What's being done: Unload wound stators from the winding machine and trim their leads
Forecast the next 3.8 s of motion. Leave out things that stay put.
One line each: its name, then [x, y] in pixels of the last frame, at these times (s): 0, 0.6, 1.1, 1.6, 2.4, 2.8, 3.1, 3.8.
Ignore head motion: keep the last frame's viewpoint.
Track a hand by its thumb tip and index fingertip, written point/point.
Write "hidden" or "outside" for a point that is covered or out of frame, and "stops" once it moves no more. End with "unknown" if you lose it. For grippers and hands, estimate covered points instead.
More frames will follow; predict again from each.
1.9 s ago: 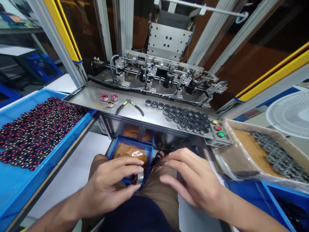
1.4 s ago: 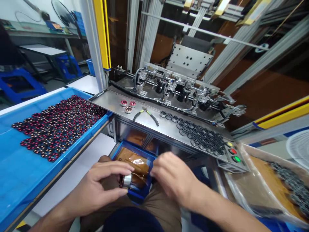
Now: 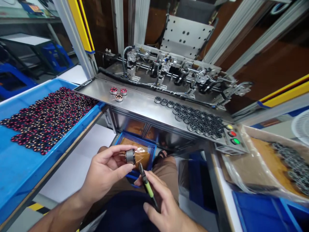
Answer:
copper-wound stator: [130, 157] [132, 157] [130, 159] [130, 162] [131, 163] [132, 164] [131, 164] [132, 167]
green and black wire cutters: [147, 184] [148, 184] [145, 184] [147, 182] [155, 175] [155, 194] [153, 197] [151, 192]
left hand: [133, 165]/[133, 148] [134, 166]/[134, 149] [129, 165]/[131, 156] [129, 169]/[132, 160] [126, 170]/[125, 152] [128, 167]/[135, 160] [125, 169]/[132, 161] [126, 173]/[133, 163]
right hand: [147, 206]/[141, 171] [148, 197]/[141, 172] [149, 197]/[140, 168] [151, 197]/[143, 167] [155, 192]/[149, 162] [159, 223]/[149, 179] [157, 229]/[145, 181] [156, 221]/[145, 180]

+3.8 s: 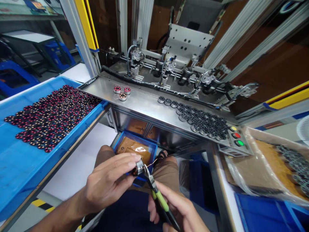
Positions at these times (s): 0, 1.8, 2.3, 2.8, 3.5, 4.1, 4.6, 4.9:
copper-wound stator: [139, 168] [12, 131] hidden hidden hidden hidden hidden hidden
copper-wound stator: [123, 97] [123, 97] [123, 97] [123, 97] [129, 106] [137, 167] [142, 163] [138, 156]
green and black wire cutters: [157, 193] [145, 96] [143, 97] [143, 98] [144, 97] [144, 100] stops
left hand: [131, 173]/[140, 164] [23, 125]/[20, 122] [42, 108]/[36, 98] [126, 95]/[125, 91] [132, 113]/[127, 89] [138, 178]/[122, 134] [140, 167]/[131, 143] [136, 166]/[127, 129]
right hand: [162, 222]/[150, 180] [143, 100]/[148, 99] [143, 100]/[146, 100] [144, 98]/[147, 99] [148, 96]/[146, 95] [167, 173]/[169, 178] [139, 186]/[139, 179] [148, 196]/[144, 182]

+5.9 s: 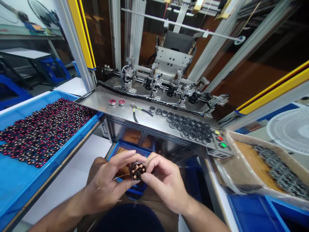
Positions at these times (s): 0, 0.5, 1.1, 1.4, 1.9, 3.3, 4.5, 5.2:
copper-wound stator: [138, 171] [134, 170] [133, 176] [133, 177] [129, 174] [132, 179] [137, 176] [139, 171]
left hand: [132, 179]/[132, 151] [138, 185]/[137, 160] [133, 182]/[134, 165] [133, 184]/[135, 166] [132, 181]/[131, 161] [134, 186]/[138, 166] [142, 187]/[139, 164] [133, 180]/[142, 163]
right hand: [144, 175]/[150, 176] [143, 174]/[146, 180] [144, 171]/[146, 170] [146, 163]/[145, 171] [141, 176]/[143, 179] [145, 182]/[142, 181] [152, 182]/[146, 179] [150, 172]/[146, 175]

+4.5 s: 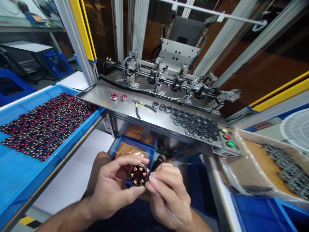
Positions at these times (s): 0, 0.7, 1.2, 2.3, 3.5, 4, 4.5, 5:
copper-wound stator: [139, 175] [140, 171] [140, 171] [141, 176] [144, 180] [145, 180] [140, 188] [140, 188]
left hand: [144, 188]/[141, 164] [133, 181]/[143, 163] [128, 187]/[130, 170] [142, 192]/[136, 163] [138, 192]/[143, 170] [145, 187]/[145, 175] [132, 172]/[147, 182] [133, 165]/[148, 179]
right hand: [154, 184]/[148, 182] [152, 173]/[148, 176] [153, 168]/[149, 177] [148, 168]/[148, 181] [155, 180]/[152, 183] [152, 192]/[156, 178] [155, 186]/[152, 191] [157, 181]/[153, 189]

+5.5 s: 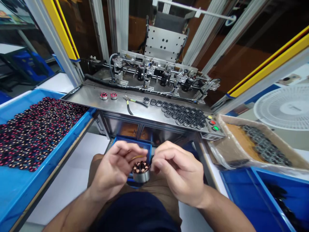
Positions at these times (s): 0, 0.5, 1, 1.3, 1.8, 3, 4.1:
copper-wound stator: [141, 171] [140, 160] [139, 160] [135, 156] [141, 163] [142, 167] [101, 157]
left hand: [129, 169]/[135, 153] [142, 176]/[139, 151] [139, 170]/[137, 156] [134, 167]/[132, 153] [137, 176]/[136, 150] [138, 174]/[147, 158] [102, 165]/[102, 149]
right hand: [156, 159]/[153, 168] [158, 154]/[156, 164] [154, 157]/[153, 168] [140, 166]/[140, 177] [151, 166]/[134, 164] [165, 170]/[160, 167] [128, 125]/[131, 118]

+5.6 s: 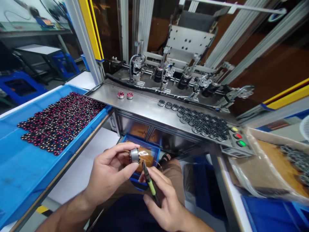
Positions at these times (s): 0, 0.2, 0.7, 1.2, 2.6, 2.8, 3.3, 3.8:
copper-wound stator: [134, 155] [133, 156] [131, 158] [132, 160] [133, 163] [132, 161] [133, 164] [134, 165]
green and black wire cutters: [150, 184] [148, 184] [148, 185] [147, 184] [163, 183] [161, 195] [154, 193] [152, 191]
left hand: [137, 163]/[136, 147] [136, 164]/[135, 148] [128, 160]/[130, 151] [131, 164]/[133, 157] [130, 169]/[134, 158] [129, 168]/[134, 159] [129, 171]/[133, 160] [130, 171]/[134, 162]
right hand: [148, 197]/[144, 168] [148, 195]/[141, 170] [150, 195]/[142, 168] [149, 193]/[141, 170] [162, 197]/[154, 170] [165, 213]/[153, 179] [161, 218]/[146, 179] [160, 215]/[147, 177]

